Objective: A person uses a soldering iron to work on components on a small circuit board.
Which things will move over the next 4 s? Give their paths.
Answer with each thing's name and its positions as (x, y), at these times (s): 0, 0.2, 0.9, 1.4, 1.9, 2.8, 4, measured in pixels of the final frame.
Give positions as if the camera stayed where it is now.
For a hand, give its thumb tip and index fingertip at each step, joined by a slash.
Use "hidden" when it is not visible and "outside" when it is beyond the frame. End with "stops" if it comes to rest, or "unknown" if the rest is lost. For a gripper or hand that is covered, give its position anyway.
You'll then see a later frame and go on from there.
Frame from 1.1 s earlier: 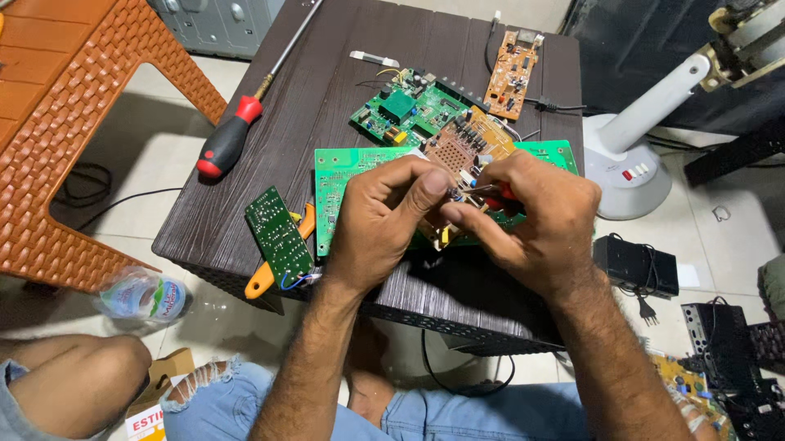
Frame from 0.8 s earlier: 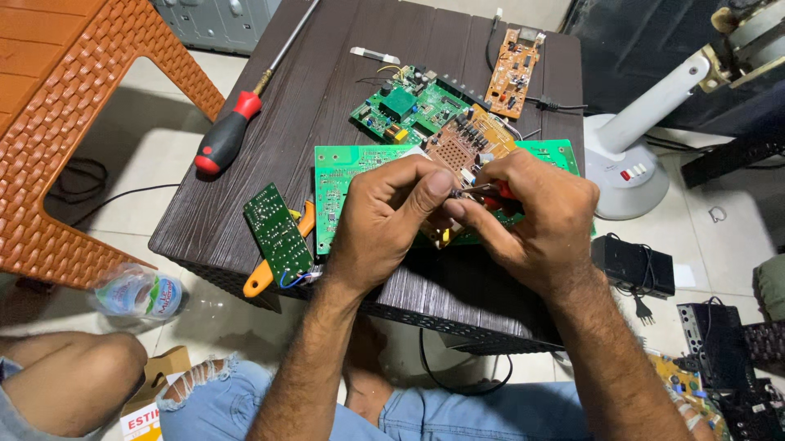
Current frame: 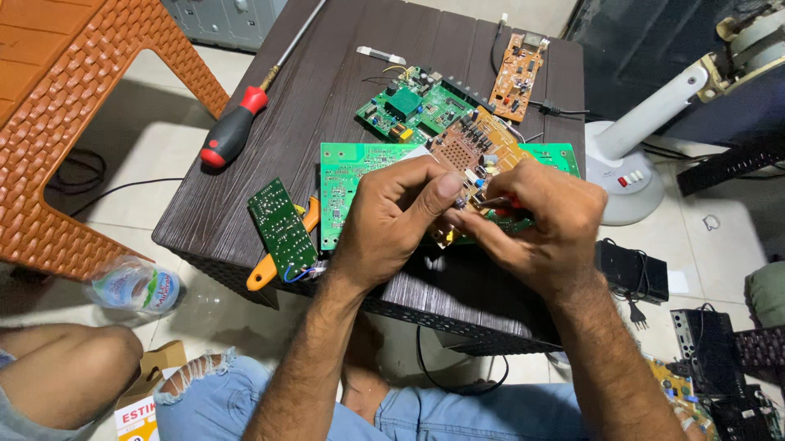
small red-handled cutting pliers: (503, 207) (495, 210) (493, 218) (495, 218) (496, 227) (498, 211) (493, 228)
left hand: (458, 178)/(454, 210) (458, 177)/(454, 215) (464, 183)/(446, 225) (460, 183)/(442, 222) (454, 180)/(443, 217) (455, 183)/(471, 211) (469, 198)/(454, 227)
right hand: (451, 215)/(494, 203) (448, 212)/(484, 208) (444, 218)/(485, 219) (441, 225)/(485, 217) (445, 228)/(491, 229) (448, 216)/(489, 204) (448, 227)/(494, 229)

